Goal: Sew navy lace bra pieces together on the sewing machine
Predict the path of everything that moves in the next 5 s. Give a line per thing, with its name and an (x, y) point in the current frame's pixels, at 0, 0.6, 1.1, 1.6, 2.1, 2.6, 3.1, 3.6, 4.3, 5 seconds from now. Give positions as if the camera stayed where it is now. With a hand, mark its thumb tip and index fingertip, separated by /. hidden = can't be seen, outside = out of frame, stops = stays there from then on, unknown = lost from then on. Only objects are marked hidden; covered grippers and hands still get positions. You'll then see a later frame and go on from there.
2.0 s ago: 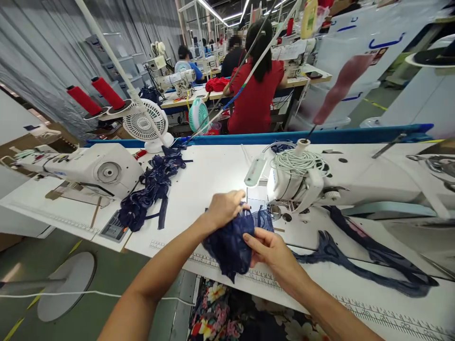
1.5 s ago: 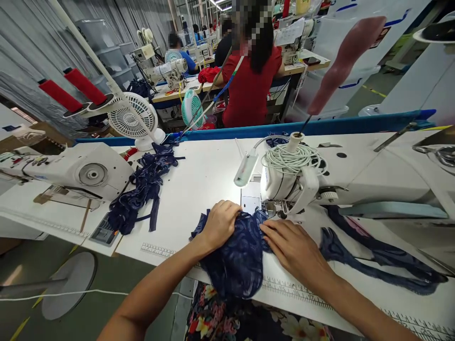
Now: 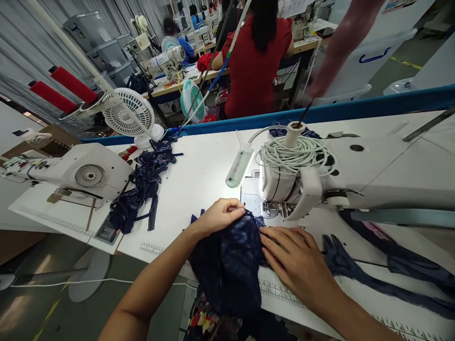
navy lace bra cup piece: (231, 260) (231, 270) (236, 266) (237, 264) (240, 271) (241, 259) (243, 253) (245, 252) (243, 254) (245, 221)
long navy bra band: (338, 258) (338, 258) (338, 258) (338, 258) (338, 258) (338, 258) (338, 258) (338, 258) (338, 258) (366, 296)
left hand: (247, 210)/(245, 217) (247, 220)/(246, 223) (256, 223)/(254, 223) (258, 222)/(251, 222) (260, 229)/(258, 215) (262, 237)/(267, 220) (264, 230)/(267, 221) (263, 229)/(266, 219) (263, 232)/(267, 220) (242, 250)/(250, 252)
right hand: (270, 245)/(259, 240) (269, 246)/(258, 240) (271, 245)/(260, 241) (273, 243)/(261, 240) (285, 231)/(263, 219) (286, 226)/(271, 215) (289, 225)/(275, 214) (292, 223)/(287, 217) (298, 224)/(286, 216) (282, 258)/(273, 251)

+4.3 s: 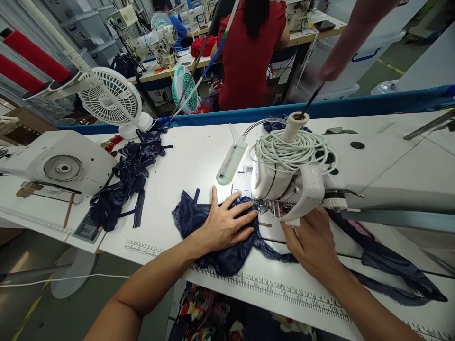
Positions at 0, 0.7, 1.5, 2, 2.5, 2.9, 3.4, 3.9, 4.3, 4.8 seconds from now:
navy lace bra cup piece: (232, 251) (235, 218) (240, 209) (235, 210) (236, 199) (235, 201) (232, 199) (228, 197) (232, 196) (234, 192)
long navy bra band: (352, 275) (357, 304) (346, 274) (344, 263) (333, 250) (328, 244) (328, 244) (304, 269) (286, 288) (276, 266)
left hand: (252, 228)/(257, 216) (231, 247)/(239, 248) (248, 221)/(249, 223) (254, 238)/(258, 235) (247, 217)/(254, 218) (249, 223)/(256, 222) (253, 218)/(255, 218) (242, 215)/(251, 214) (249, 219)/(253, 220) (248, 214)/(254, 215)
right hand: (287, 220)/(277, 212) (270, 255)/(262, 248) (265, 255)/(257, 248) (268, 258)/(259, 250) (265, 250)/(259, 238) (263, 253)/(257, 237) (270, 245)/(265, 226) unknown

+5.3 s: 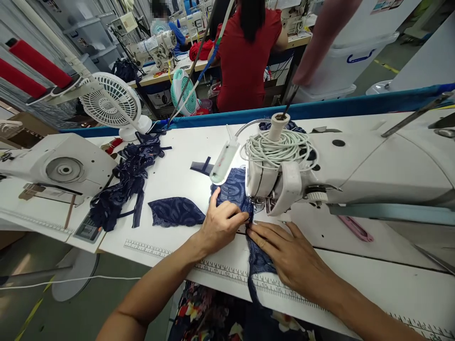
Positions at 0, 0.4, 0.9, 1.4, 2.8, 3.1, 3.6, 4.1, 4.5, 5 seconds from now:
navy lace bra cup piece: (232, 192) (232, 192) (233, 189) (233, 187) (233, 189) (232, 188) (234, 186) (234, 186) (233, 185) (235, 182)
long navy bra band: (260, 260) (258, 258) (259, 252) (259, 251) (258, 252) (259, 249) (256, 242) (251, 270) (243, 273) (243, 276)
left hand: (240, 215)/(246, 218) (241, 218)/(250, 220) (243, 216)/(249, 218) (229, 211)/(241, 212) (237, 222)/(252, 218) (244, 221)/(254, 219) (243, 214)/(254, 211) (239, 213)/(247, 214) (240, 215)/(250, 216) (240, 210)/(247, 210)
right hand: (274, 247)/(248, 234) (271, 247)/(248, 234) (274, 243)/(252, 228) (272, 242)/(252, 232) (269, 243)/(251, 232) (268, 243)/(252, 232) (271, 236)/(253, 223) (264, 238)/(250, 222) (265, 242)/(251, 228) (263, 236)/(249, 222)

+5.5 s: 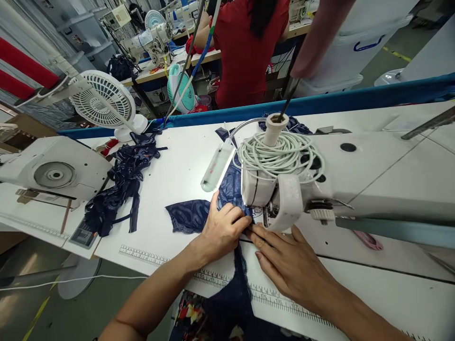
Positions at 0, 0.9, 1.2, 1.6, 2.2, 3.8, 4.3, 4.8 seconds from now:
long navy bra band: (238, 287) (172, 214) (174, 215) (176, 213) (179, 213) (176, 229) (177, 230) (176, 215)
navy lace panel: (188, 216) (193, 188) (200, 193) stops
left hand: (237, 222)/(248, 221) (233, 214)/(237, 202) (241, 224)/(245, 227) (240, 223)/(247, 223) (240, 217)/(248, 213) (251, 219)/(242, 216) (245, 218)/(242, 223) (255, 220)/(244, 210)
right hand: (262, 249)/(250, 236) (258, 246)/(246, 230) (255, 255)/(246, 235) (251, 263)/(247, 239) (255, 249)/(249, 230) (257, 213)/(252, 211) (252, 214)/(252, 209) (250, 218)/(251, 207)

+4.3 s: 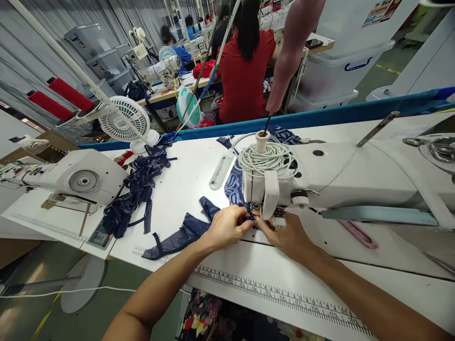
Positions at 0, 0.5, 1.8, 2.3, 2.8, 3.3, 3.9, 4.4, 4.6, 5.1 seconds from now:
long navy bra band: (187, 230) (186, 216) (186, 211) (187, 210) (186, 213) stops
left hand: (248, 219)/(245, 224) (257, 219)/(247, 211) (243, 220)/(250, 224) (246, 217)/(249, 218) (247, 215)/(251, 216) (248, 215)/(250, 217) (247, 215)/(247, 218) (248, 215)/(249, 219) (246, 215)/(248, 218) (247, 212)/(247, 215)
right hand: (255, 217)/(255, 212) (253, 220)/(254, 210) (264, 240)/(249, 228) (265, 231)/(250, 220) (266, 229)/(254, 224) (264, 229)/(253, 221) (264, 233)/(252, 227) (265, 232)/(253, 224) stops

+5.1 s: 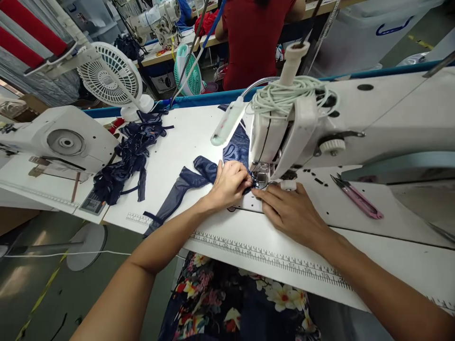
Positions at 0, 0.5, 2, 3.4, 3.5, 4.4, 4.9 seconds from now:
navy lace bra cup piece: (237, 149) (234, 151) (235, 151) (240, 157) (241, 155) (240, 155) (225, 168)
long navy bra band: (183, 183) (181, 187) (182, 186) (185, 175) (185, 176) (183, 178) (168, 190)
left hand: (248, 181)/(248, 184) (248, 181)/(247, 186) (250, 183)/(249, 187) (238, 182)/(248, 188) (238, 182)/(248, 187) (236, 187)/(251, 183) (227, 181)/(225, 189)

